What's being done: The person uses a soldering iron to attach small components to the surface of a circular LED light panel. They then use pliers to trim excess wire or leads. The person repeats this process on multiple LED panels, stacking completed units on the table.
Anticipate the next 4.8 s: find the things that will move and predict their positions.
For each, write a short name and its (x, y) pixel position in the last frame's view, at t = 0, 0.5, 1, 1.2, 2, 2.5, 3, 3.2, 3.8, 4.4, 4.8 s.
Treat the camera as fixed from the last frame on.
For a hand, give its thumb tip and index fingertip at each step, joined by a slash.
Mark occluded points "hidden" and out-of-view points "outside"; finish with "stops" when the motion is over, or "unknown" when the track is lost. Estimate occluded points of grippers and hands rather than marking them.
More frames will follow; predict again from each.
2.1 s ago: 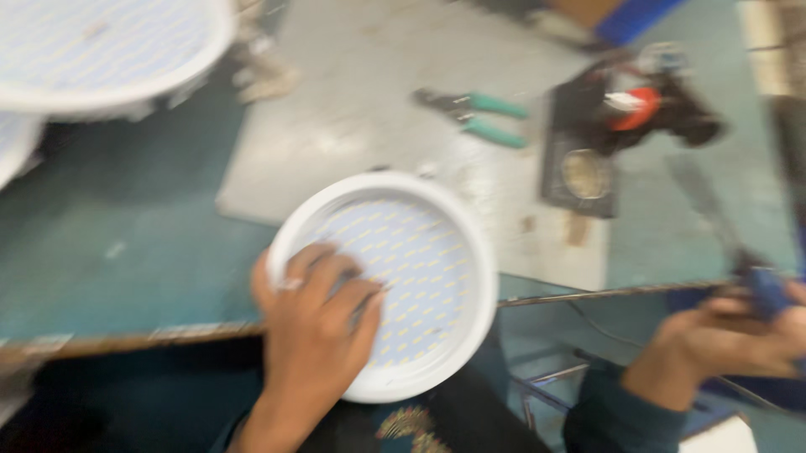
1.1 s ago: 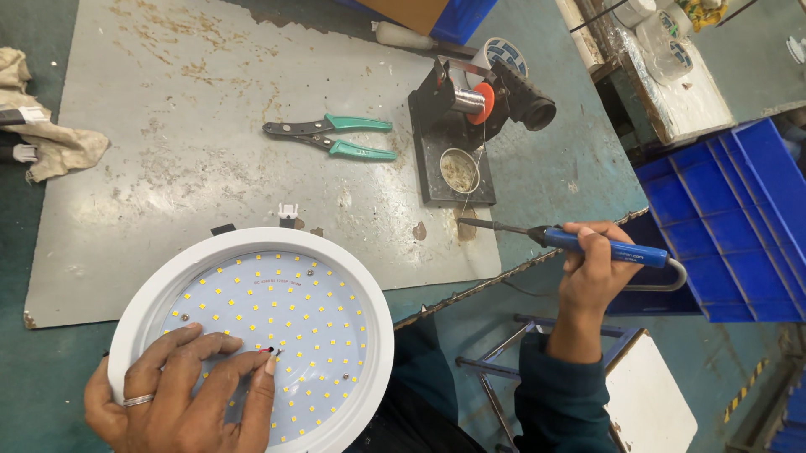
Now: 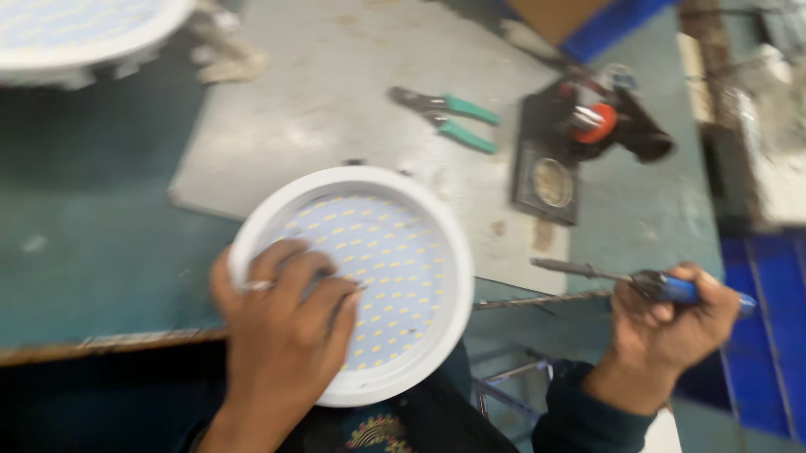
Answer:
blue-handled soldering iron: (657, 286) (531, 279) (522, 286) (514, 300) (508, 312) (517, 310) (507, 318) (524, 313) (529, 241) (475, 170) (469, 194)
round white LED panel: (350, 286) (352, 280) (350, 276) (349, 276) (348, 277) (347, 276) (347, 275) (347, 275) (343, 278) (342, 282) (318, 277)
left hand: (350, 304)/(346, 295) (348, 295)/(341, 291) (345, 293)/(337, 286) (345, 292)/(337, 285) (345, 290)/(335, 286) (343, 289)/(334, 283) (345, 289)/(336, 285) (346, 289)/(336, 283) (341, 294)/(336, 283) (318, 377)/(289, 352) (244, 198)/(274, 144)
right hand: (707, 285)/(680, 288) (583, 274)/(560, 285) (574, 285)/(553, 288) (560, 298)/(560, 299) (552, 295)/(552, 315) (562, 297)/(567, 316) (551, 320)/(542, 329) (574, 314)/(571, 323) (585, 274)/(571, 248) (511, 225)/(501, 176) (496, 253)/(491, 200)

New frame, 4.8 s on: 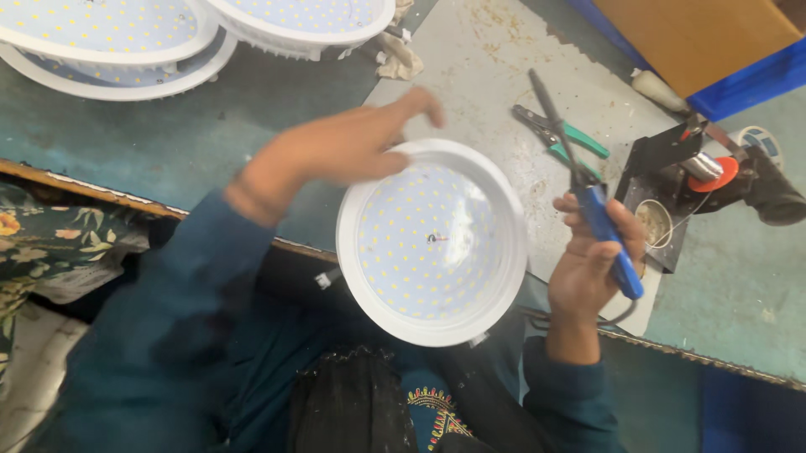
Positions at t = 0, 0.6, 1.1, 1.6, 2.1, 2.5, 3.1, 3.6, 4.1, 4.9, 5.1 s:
blue-handled soldering iron: (591, 198) (600, 238) (587, 237) (586, 232) (585, 231) (585, 228) (588, 226) (604, 238) (619, 310) (591, 310) (608, 308)
round white LED panel: (432, 242) (456, 235) (454, 253) (457, 253) (457, 252) (458, 251) (460, 250) (462, 246) (456, 250) stops
left hand: (394, 162)/(428, 124) (460, 239)/(466, 224) (452, 261)/(453, 260) (458, 270)/(456, 262) (463, 264)/(458, 261) (465, 261)/(458, 260) (455, 249)/(445, 255) (454, 249)/(452, 254) (447, 255)/(442, 257) (439, 250)/(437, 253) (439, 250)/(438, 251)
right hand: (608, 257)/(612, 208) (524, 271)/(594, 259) (518, 283)/(583, 258) (522, 282)/(586, 255) (525, 279)/(587, 255) (527, 277)/(589, 253) (528, 276)/(592, 252) (560, 274)/(615, 262) (661, 326)/(677, 318) (625, 315)/(641, 307) (643, 310)/(668, 300)

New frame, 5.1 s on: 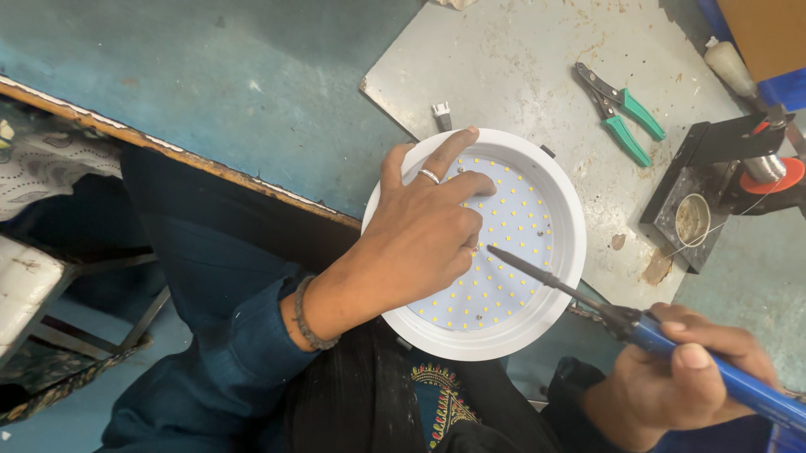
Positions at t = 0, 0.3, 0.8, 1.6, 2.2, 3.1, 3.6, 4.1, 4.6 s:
blue-handled soldering iron: (645, 332) (638, 323) (633, 325) (598, 287) (601, 255) (624, 259) (625, 235) (600, 215) (600, 209)
round white LED panel: (474, 244) (474, 244) (473, 242) (491, 250) outside outside outside stops
round white LED panel: hidden hidden hidden hidden (471, 233) (481, 226) stops
left hand: (460, 241)/(458, 241) (460, 240)/(458, 239) (461, 238)/(460, 238) (472, 160)/(483, 119) outside (452, 223)/(472, 219) (474, 225)/(470, 228) (476, 235)/(474, 232) (474, 235)/(485, 233)
right hand: (690, 346)/(723, 339) (690, 341)/(701, 331) (679, 337)/(689, 339) (569, 338)/(603, 309) (562, 307)/(587, 276) (595, 305)/(614, 283) (597, 281)/(615, 250) (568, 251)/(583, 224) (569, 249)/(582, 222)

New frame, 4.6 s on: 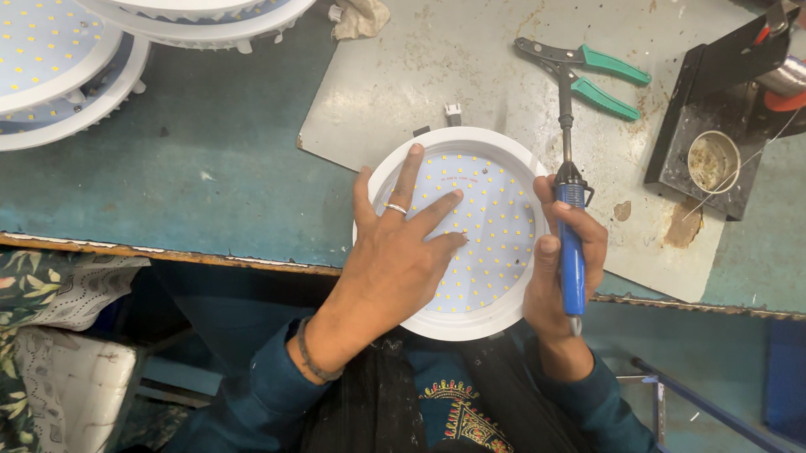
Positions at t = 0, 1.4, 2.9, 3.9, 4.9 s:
blue-handled soldering iron: (569, 191) (568, 198) (611, 299) (606, 306) (611, 307)
left hand: (448, 253)/(460, 247) (455, 245)/(449, 245) stops
right hand: (545, 245)/(558, 208) (547, 248)/(561, 214) (643, 310)/(625, 292) (633, 313)/(619, 296) (639, 317)/(624, 298)

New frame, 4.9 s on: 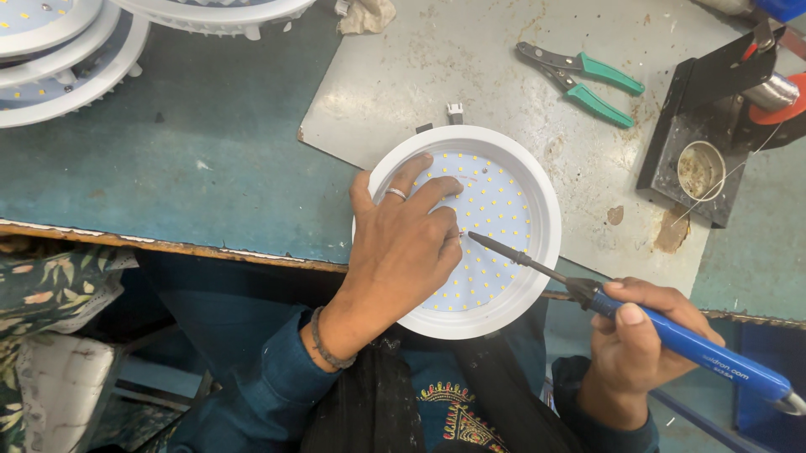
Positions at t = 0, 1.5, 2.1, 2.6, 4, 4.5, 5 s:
blue-handled soldering iron: (604, 302) (584, 185) (595, 212) (589, 219) (581, 233) (595, 232) (661, 284)
round white LED panel: (456, 232) (471, 188) (470, 223) (476, 220) (478, 230) (489, 231) (489, 231)
left hand: (452, 238)/(445, 236) (528, 91)/(547, 65) (451, 238)/(460, 222) (461, 244)/(475, 224) (483, 238)/(471, 235) stops
right hand: (632, 312)/(617, 294) (538, 240)/(571, 188) (546, 269)/(591, 229) (544, 268)/(581, 238) (543, 277)/(577, 252) (548, 269)/(591, 249) (657, 326)/(683, 285)

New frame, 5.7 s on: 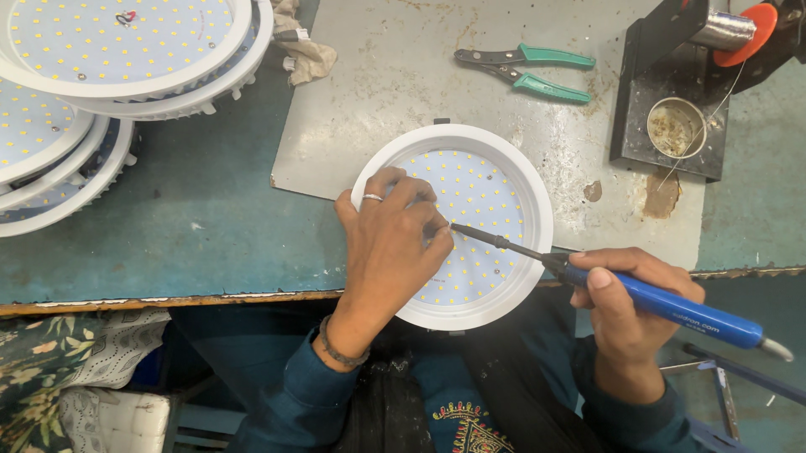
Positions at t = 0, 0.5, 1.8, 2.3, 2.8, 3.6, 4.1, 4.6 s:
blue-handled soldering iron: (577, 272) (574, 271) (566, 272) (596, 267) (646, 250) (705, 215) outside outside
round white LED panel: (451, 228) (446, 228) (449, 228) (452, 228) (456, 228) outside outside outside
left hand: (446, 232)/(436, 232) (445, 235)/(433, 233) (445, 234)/(435, 233) (447, 235)/(437, 234) (387, 178)/(364, 146) outside outside outside
right hand: (597, 264)/(585, 257) (601, 261)/(582, 256) (593, 266)/(581, 258) (624, 260)/(606, 255) (682, 266)/(675, 249) (710, 237)/(692, 222) outside outside

